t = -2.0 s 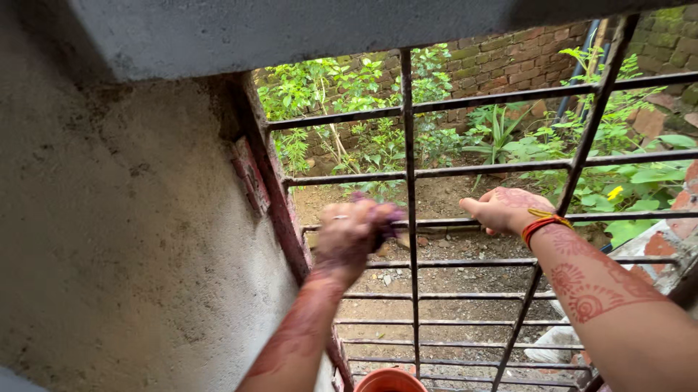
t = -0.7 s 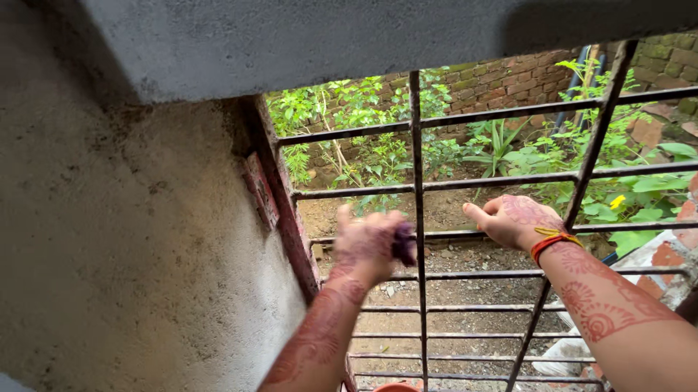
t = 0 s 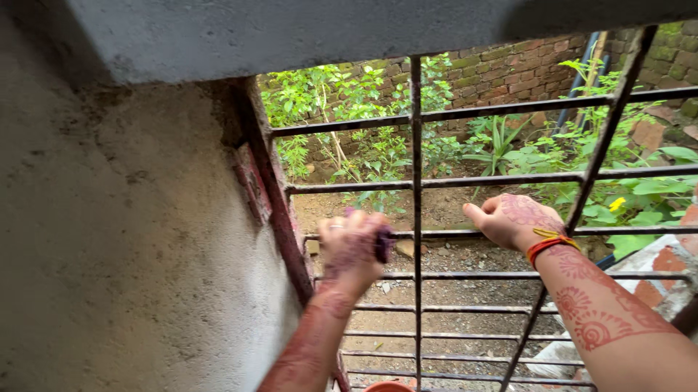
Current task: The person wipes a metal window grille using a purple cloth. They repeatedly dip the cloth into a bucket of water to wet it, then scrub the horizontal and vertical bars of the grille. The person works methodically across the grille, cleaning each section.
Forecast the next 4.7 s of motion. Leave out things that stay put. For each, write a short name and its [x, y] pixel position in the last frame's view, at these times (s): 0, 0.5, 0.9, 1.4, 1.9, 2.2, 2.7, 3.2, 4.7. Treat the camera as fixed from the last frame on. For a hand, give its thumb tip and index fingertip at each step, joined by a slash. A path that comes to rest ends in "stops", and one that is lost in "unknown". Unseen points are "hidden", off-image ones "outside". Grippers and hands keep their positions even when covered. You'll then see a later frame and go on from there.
purple cloth: [381, 243] [371, 238] [353, 233] [354, 240] [396, 234] [335, 233] [394, 238] [410, 234] [348, 228]
left hand: [386, 249]/[382, 224] [375, 245]/[358, 235] [351, 228]/[352, 219] [353, 238]/[350, 228] [394, 231]/[399, 222] [309, 230]/[321, 219] [380, 233]/[391, 219] [393, 232]/[399, 217] [342, 236]/[331, 210]

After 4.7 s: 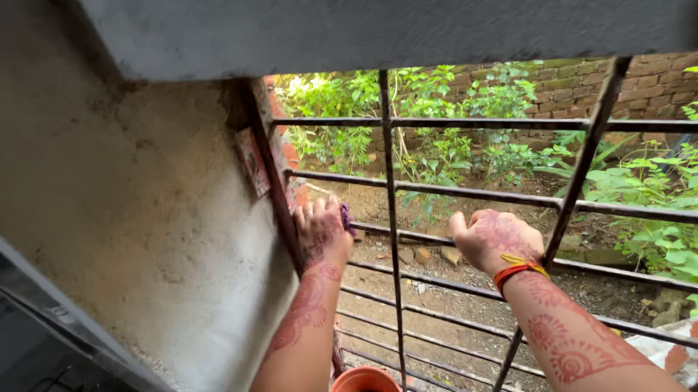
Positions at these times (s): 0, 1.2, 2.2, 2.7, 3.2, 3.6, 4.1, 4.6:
purple cloth: [346, 219] [355, 241] [407, 248] [349, 228] [358, 237] [344, 216] [360, 236] [347, 235]
left hand: [339, 225]/[333, 199] [338, 209]/[341, 231] [352, 232]/[345, 211] [334, 219]/[332, 221] [341, 216]/[338, 222] [338, 209]/[336, 215] [352, 206]/[358, 212] [353, 214]/[348, 225]
right hand: [458, 217]/[472, 237] [464, 226]/[480, 233] [413, 240]/[402, 232] [346, 242]/[358, 205] [349, 253]/[352, 225] [334, 231]/[345, 220] [349, 240]/[387, 241] [335, 229]/[351, 189]

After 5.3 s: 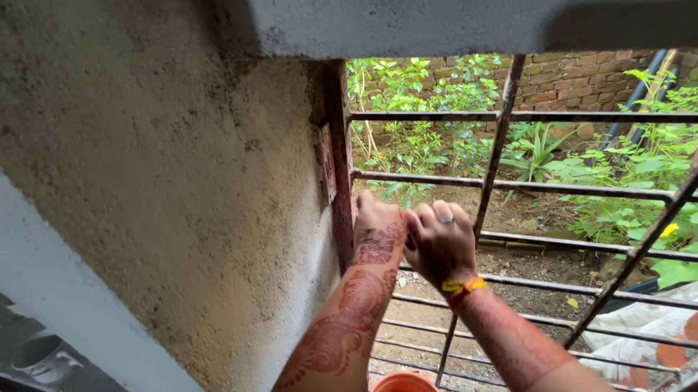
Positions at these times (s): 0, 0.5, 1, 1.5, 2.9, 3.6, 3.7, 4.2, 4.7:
purple cloth: [411, 240] [433, 264] [419, 237] [497, 239] [503, 258] [548, 271] [531, 262] [470, 237] [583, 285]
left hand: [395, 221]/[389, 231] [401, 215]/[395, 225] [397, 225]/[390, 231] [391, 233]/[375, 227] [437, 199]/[425, 213] [437, 195]/[433, 217] [436, 192]/[431, 222] [449, 194]/[434, 209] [445, 196]/[430, 210]
right hand: [389, 226]/[409, 215] [396, 239]/[410, 234] [433, 257]/[415, 242] [488, 252]/[498, 206] [491, 262]/[489, 243] [533, 267]/[518, 255] [528, 260]/[517, 237] [464, 236]/[470, 221] [570, 284]/[581, 276]

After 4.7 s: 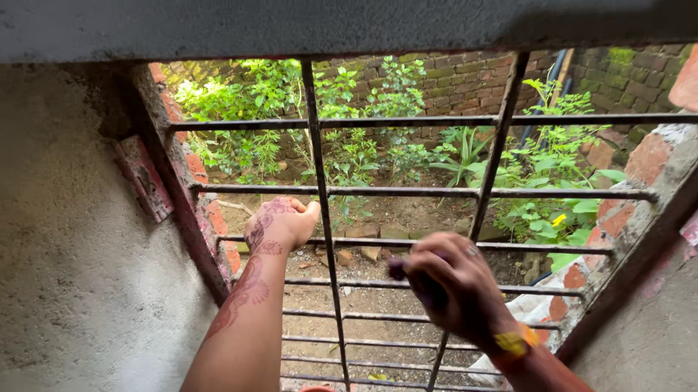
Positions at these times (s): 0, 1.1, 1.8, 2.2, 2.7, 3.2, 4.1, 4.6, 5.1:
purple cloth: [414, 277] [480, 248] [528, 252] [470, 256] [531, 244] [532, 250] [513, 277] [490, 245] [500, 253]
right hand: [408, 277]/[410, 269] [476, 257]/[477, 243] [525, 249]/[527, 232] [464, 263]/[478, 247] [528, 235]/[542, 238] [518, 243]/[524, 237] [507, 262]/[496, 246] [487, 235]/[497, 229] [502, 260]/[501, 223]

